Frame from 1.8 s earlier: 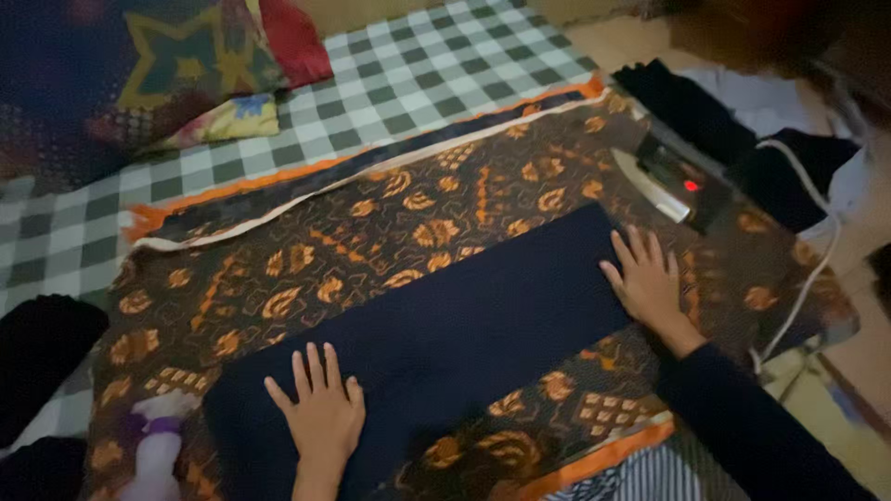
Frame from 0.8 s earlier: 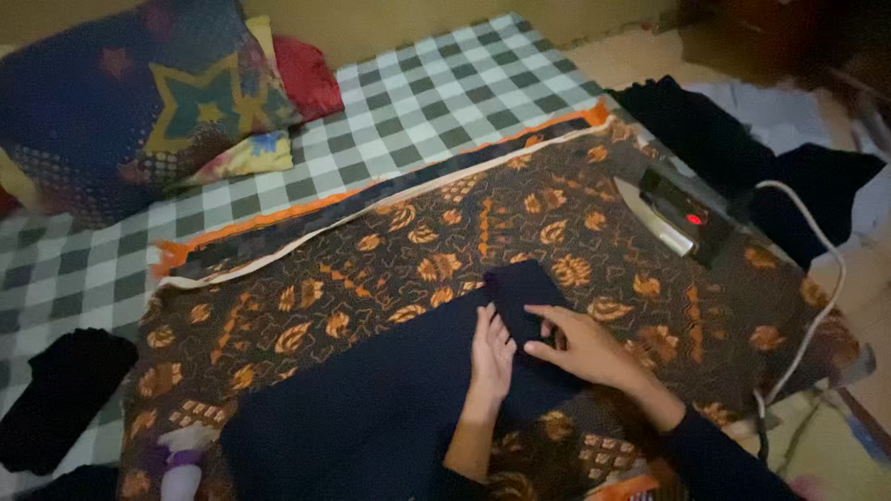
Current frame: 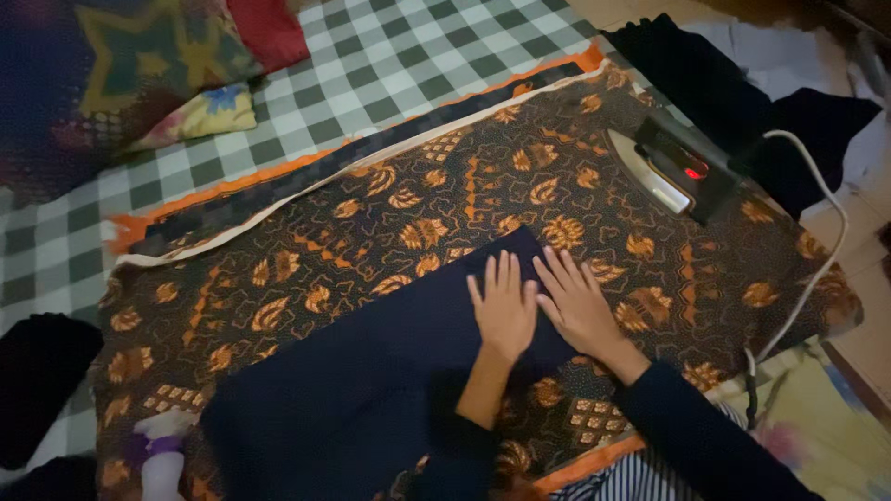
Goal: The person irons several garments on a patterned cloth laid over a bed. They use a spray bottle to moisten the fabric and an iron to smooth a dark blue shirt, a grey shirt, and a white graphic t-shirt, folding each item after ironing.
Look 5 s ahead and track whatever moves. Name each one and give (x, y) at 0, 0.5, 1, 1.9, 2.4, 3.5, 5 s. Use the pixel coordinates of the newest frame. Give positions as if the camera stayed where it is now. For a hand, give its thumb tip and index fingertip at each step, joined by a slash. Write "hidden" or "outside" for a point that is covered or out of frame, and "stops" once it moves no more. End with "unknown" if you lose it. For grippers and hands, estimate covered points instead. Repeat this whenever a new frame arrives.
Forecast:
electric clothes iron: (675, 170) (657, 161) (596, 257) (522, 302) (543, 306) (608, 333) (675, 276)
left hand: (525, 282)/(510, 250) (466, 310)/(439, 282) (461, 309)/(434, 283) (444, 310)/(417, 283) (443, 310)/(417, 284) (456, 314)/(447, 303) (493, 291)/(474, 281)
right hand: (537, 298)/(538, 259) (672, 148)/(686, 110) (591, 233)/(624, 220) (499, 286)/(535, 267) (522, 309)/(537, 272) (600, 364)/(591, 334) (609, 250)/(638, 218)

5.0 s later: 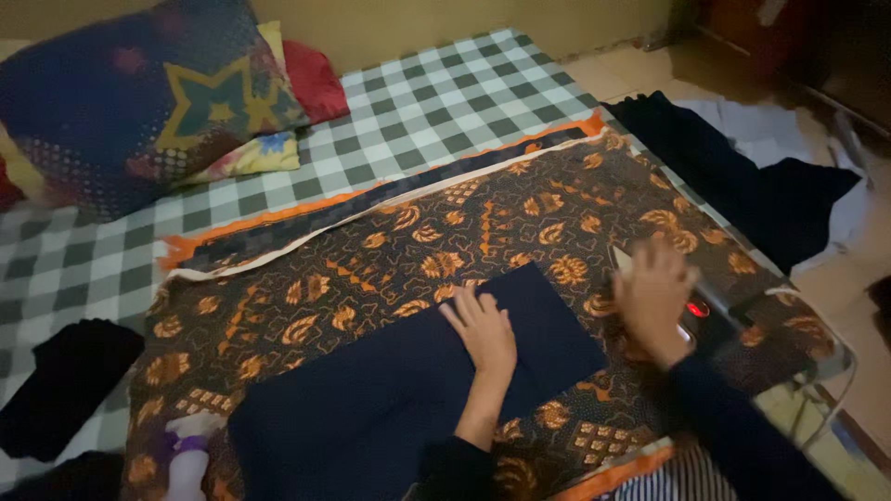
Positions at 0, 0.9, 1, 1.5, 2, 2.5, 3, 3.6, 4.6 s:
dark blue shirt: (411, 383) (417, 382) (420, 381) (445, 374) (420, 387) (407, 393) (411, 387) (416, 395) (410, 402)
electric clothes iron: (675, 303) (672, 292) (672, 292) (672, 292) (672, 292) (672, 292) (672, 292) (672, 292) (575, 320)
left hand: (507, 310)/(490, 300) (580, 284)/(572, 275) (583, 288)/(579, 272) (497, 318)/(494, 265) (360, 414)/(357, 366) (350, 401)/(343, 366) (377, 361)/(350, 339) (375, 391)/(348, 362) (369, 495)/outside
right hand: (614, 277)/(640, 249) (521, 379)/(524, 338) (539, 364)/(552, 323) (486, 397)/(506, 365) (453, 458)/(451, 422) (425, 373)/(437, 331) (435, 326)/(458, 292) (456, 362)/(469, 315) (554, 310)/(575, 279)

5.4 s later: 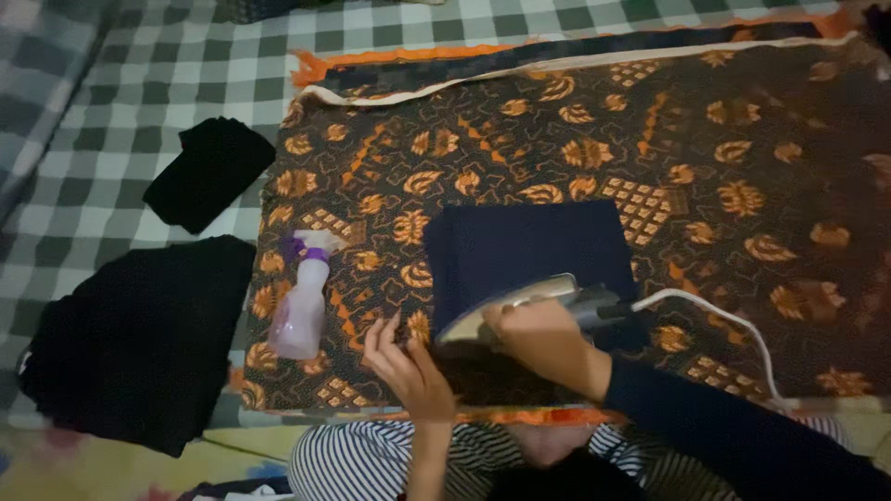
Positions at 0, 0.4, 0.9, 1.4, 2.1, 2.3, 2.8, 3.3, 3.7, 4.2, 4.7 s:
dark blue shirt: (532, 267) (532, 267) (532, 267) (532, 267) (532, 267) (532, 267) (532, 267) (532, 267) (532, 267) (543, 292) (561, 283)
electric clothes iron: (529, 313) (654, 316) (560, 283) (511, 221) (674, 226) (640, 284) (641, 224) (728, 277) (819, 198) (837, 189) (837, 189)
left hand: (409, 337)/(397, 320) (470, 326)/(440, 304) (448, 331)/(405, 318) (509, 289)/(477, 257) (503, 291)/(472, 261) (504, 289)/(474, 259) (505, 290)/(477, 262) (510, 293)/(481, 264) (510, 306)/(482, 276) (502, 300)/(484, 295) (450, 249)/(508, 227)
right hand: (493, 336)/(495, 319) (644, 318)/(628, 300) (542, 307)/(541, 274) (495, 234)/(500, 195) (644, 217)/(668, 188) (622, 269)/(650, 253) (610, 204)/(657, 176) (673, 252)/(709, 235) (753, 189)/(789, 137) (592, 253)/(597, 235) (643, 344)/(595, 325)

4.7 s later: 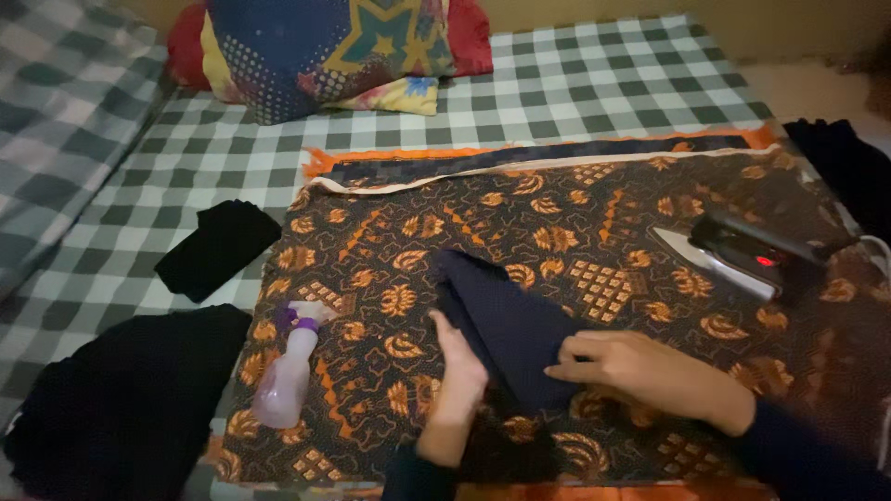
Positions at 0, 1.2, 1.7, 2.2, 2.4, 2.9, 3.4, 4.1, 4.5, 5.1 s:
dark blue shirt: (515, 331) (550, 300) (532, 314) (536, 288) (530, 289) (528, 289) (530, 296) stops
electric clothes iron: (738, 260) (726, 246) (583, 292) (492, 315) (500, 316) (479, 306) (472, 306) (624, 366) (574, 291) (584, 255)
left hand: (429, 310)/(482, 292) (451, 306)/(433, 291) (444, 301)/(430, 274) (428, 313)/(428, 306) (436, 311)/(431, 302) (423, 293)/(426, 293) (391, 296)/(388, 292) (514, 334)/(476, 293) (508, 328)/(472, 287) (485, 308)/(466, 285)
right hand: (592, 390)/(549, 373) (737, 219)/(757, 211) (583, 289)/(616, 269) (479, 328)/(492, 303) (490, 326)/(505, 305) (463, 316)/(479, 301) (448, 308)/(457, 297) (603, 360)/(612, 335) (556, 285)/(577, 267) (561, 247)/(586, 230)

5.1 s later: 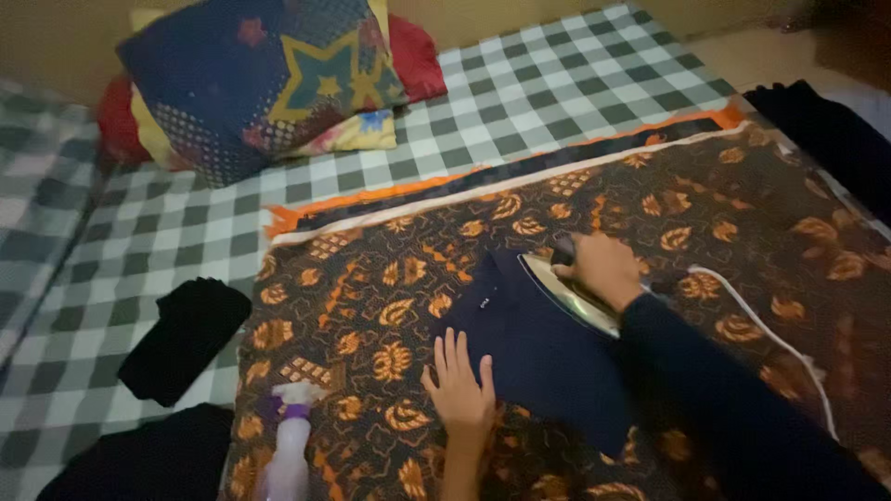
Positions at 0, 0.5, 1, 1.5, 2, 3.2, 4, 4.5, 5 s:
dark blue shirt: (543, 348) (543, 348) (535, 349) (539, 346) (539, 346) (539, 346) (536, 337) (550, 329) (472, 333)
electric clothes iron: (582, 285) (605, 304) (536, 324) (450, 338) (460, 346) (632, 312) (723, 296) stops
left hand: (485, 355)/(459, 332) (463, 353)/(441, 330) (420, 329)/(417, 327) (381, 336)/(374, 327) (417, 338)/(404, 314) (452, 349)/(434, 319) (530, 380)/(505, 375) (528, 366)/(487, 359) (421, 395)/(369, 380)
right hand: (553, 273)/(576, 249) (582, 284)/(597, 258) (551, 307)/(556, 281) (462, 335)/(466, 308) (466, 331)/(466, 296) (601, 289)/(621, 264) (562, 297)/(580, 271) (581, 299)/(579, 263) (505, 299)/(495, 245)

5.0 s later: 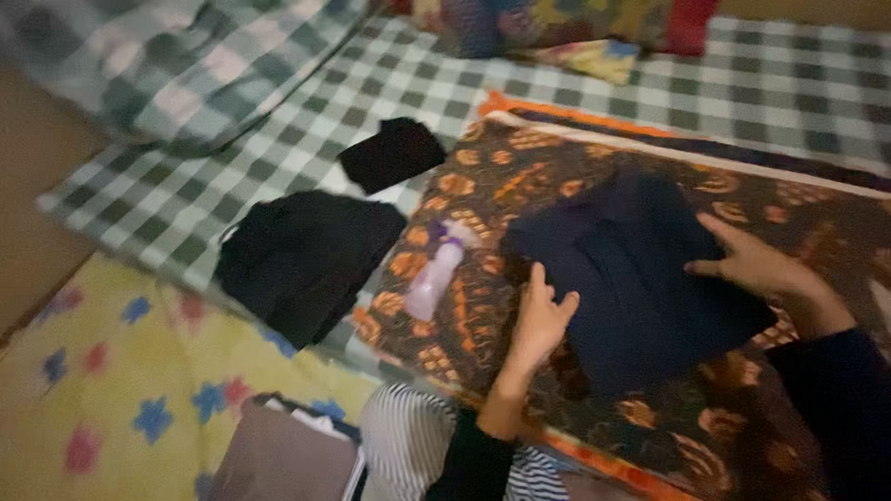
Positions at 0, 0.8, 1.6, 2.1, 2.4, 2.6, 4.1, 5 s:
dark blue shirt: (638, 278) (241, 483) (282, 433) hidden hidden hidden hidden hidden
left hand: (576, 294)/(533, 262) outside (321, 430)/(277, 430) outside outside outside outside outside
right hand: (688, 268)/(706, 218) (288, 429)/(268, 390) (390, 388)/(375, 360) outside outside outside outside outside

